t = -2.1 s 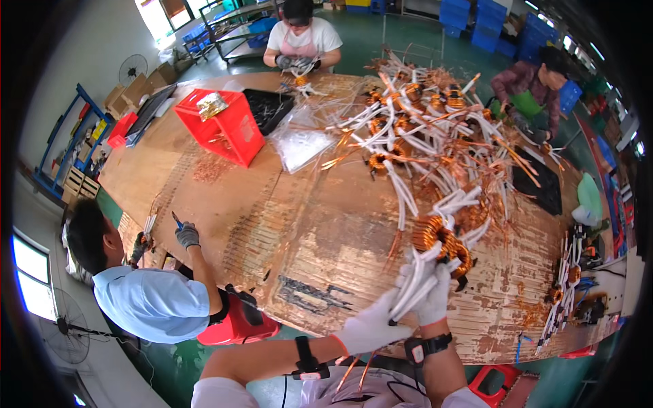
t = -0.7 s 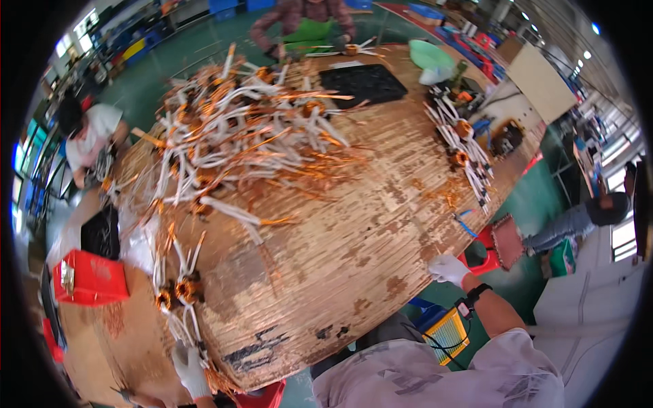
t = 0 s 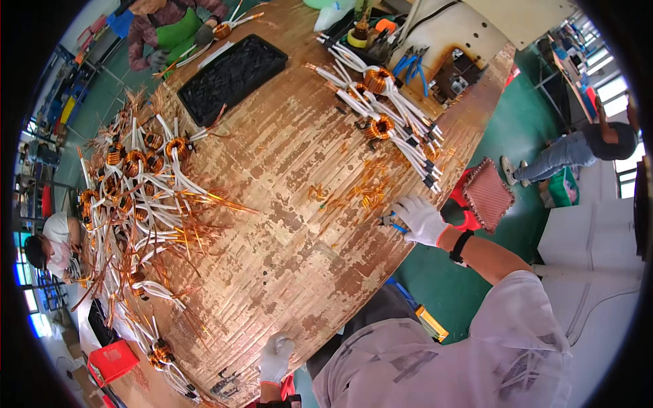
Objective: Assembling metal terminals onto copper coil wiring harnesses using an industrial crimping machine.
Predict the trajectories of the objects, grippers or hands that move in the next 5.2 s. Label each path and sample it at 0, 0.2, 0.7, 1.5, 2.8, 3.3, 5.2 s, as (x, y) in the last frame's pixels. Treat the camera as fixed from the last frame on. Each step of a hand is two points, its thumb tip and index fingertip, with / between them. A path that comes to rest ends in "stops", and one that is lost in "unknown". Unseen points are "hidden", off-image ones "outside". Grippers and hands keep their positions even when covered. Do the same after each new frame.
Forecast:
blue-handled cutting pliers: (395, 223) (397, 218) (290, 217) (366, 196) (333, 248) (339, 251) (339, 251)
left hand: (289, 344)/(286, 336) (294, 341)/(289, 335) (292, 331)/(295, 331) (288, 322)/(296, 331) (304, 348)/(301, 344) (301, 341)/(307, 342) unknown
right hand: (409, 237)/(394, 207) (411, 229)/(398, 210) (292, 221)/(297, 223) (379, 207)/(375, 184) (353, 226)/(358, 219) (374, 224)/(370, 214) (360, 226)/(356, 215)

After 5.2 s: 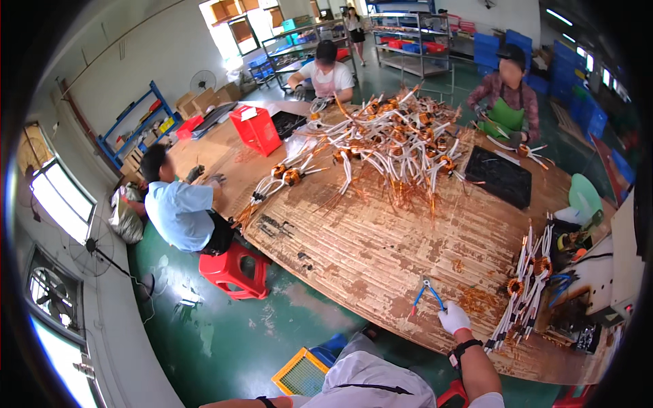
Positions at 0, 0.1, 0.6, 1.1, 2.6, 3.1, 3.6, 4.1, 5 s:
right hand: (439, 312)/(445, 308) (438, 314)/(445, 308) (439, 317)/(447, 311) (440, 319)/(449, 314) (440, 337)/(448, 333) outside outside outside outside/(503, 407)

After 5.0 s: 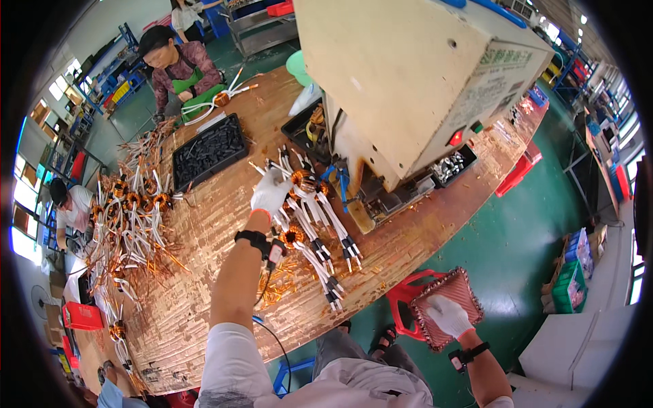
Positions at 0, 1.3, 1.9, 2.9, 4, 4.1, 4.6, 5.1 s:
copper coil harness with white leads: (279, 194) (345, 338) (376, 300) (369, 276) (375, 277) (376, 276) (381, 274) (370, 273)
left hand: (290, 182)/(278, 173) (330, 282)/(320, 271) (371, 315)/(361, 285) (378, 288)/(363, 258) (391, 267)/(381, 258) (392, 265)/(381, 257) (385, 268)/(375, 261) (379, 268)/(367, 254)
right hand: (428, 310)/(431, 301) (346, 345)/(340, 313) (402, 267)/(392, 280) (393, 270)/(389, 258) (409, 248)/(408, 244) (408, 247)/(407, 244) (409, 257)/(407, 249) (399, 244)/(399, 239)

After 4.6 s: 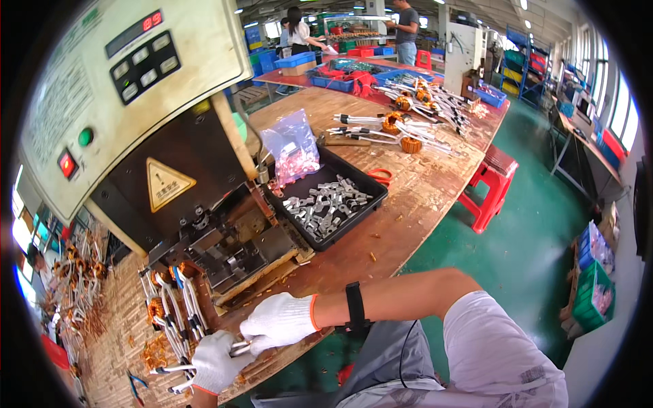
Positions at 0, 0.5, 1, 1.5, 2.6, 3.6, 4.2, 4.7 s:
copper coil harness with white leads: (212, 364) (211, 361) (215, 361) (217, 350) (227, 345) (218, 354) (223, 353) (233, 348)
left hand: (252, 358)/(235, 349) (247, 358)/(231, 340) (247, 353)/(236, 340) (230, 347)/(230, 338) (252, 363)/(246, 343) (260, 363)/(251, 343) (274, 338)/(264, 334) (281, 332)/(275, 327)
right hand: (254, 348)/(264, 338) (269, 331)/(275, 323) (271, 338)/(271, 324) (285, 338)/(286, 330) (278, 344)/(280, 336) (283, 334)/(286, 328) (320, 258)/(328, 250) (338, 204)/(340, 204)

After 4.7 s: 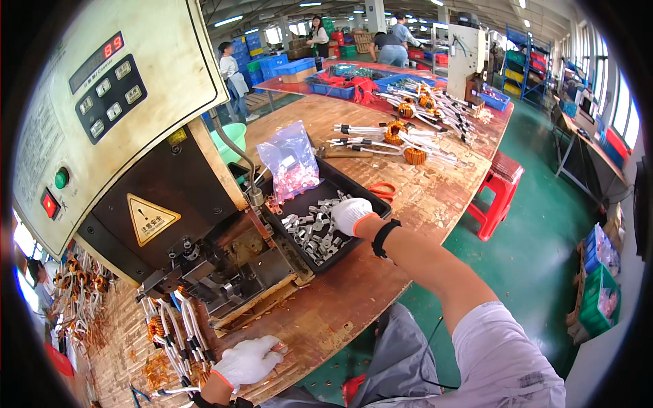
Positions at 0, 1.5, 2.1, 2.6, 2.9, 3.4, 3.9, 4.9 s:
copper coil harness with white leads: (233, 371) (212, 375) (208, 376) (210, 372) (211, 378) (212, 374) (209, 376) (213, 381)
silver metal ring terminal: hidden (294, 331) (282, 337) (282, 336) (279, 339) (279, 340) (282, 336) (281, 343)
left hand: (280, 356)/(275, 350) (285, 349)/(283, 355) (286, 349)/(279, 356) (288, 349)/(283, 354) (284, 353)/(278, 356) (284, 351)/(279, 352) (292, 356)/(284, 345) (230, 401)/(205, 354)
right hand: (338, 219)/(340, 219) (299, 329)/(294, 326) (288, 332)/(281, 325) (289, 332)/(280, 329) (287, 336)/(278, 333) (287, 337)/(282, 336) (293, 332)/(290, 328) (288, 334)/(284, 335)

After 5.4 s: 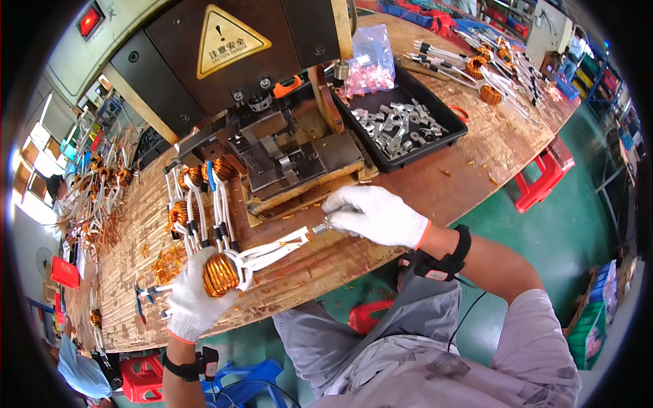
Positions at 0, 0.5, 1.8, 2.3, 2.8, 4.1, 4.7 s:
copper coil harness with white leads: (220, 274) (194, 226) (197, 214) (198, 213) (197, 213) (370, 250) (491, 114)
silver metal ring terminal: (321, 227) (286, 175) (285, 170) (285, 171) (286, 171) (471, 227) hidden
left hand: (234, 290)/(211, 250) (201, 241)/(184, 203) (205, 234)/(190, 193) (206, 233)/(191, 193) (206, 233)/(191, 193) (381, 277)/(364, 225) (269, 303)/(255, 283)
right hand: (334, 220)/(330, 213) (300, 165)/(297, 160) (298, 166)/(297, 161) (298, 165)/(298, 161) (299, 164)/(297, 160) (388, 256)/(393, 238) (493, 130)/(504, 132)

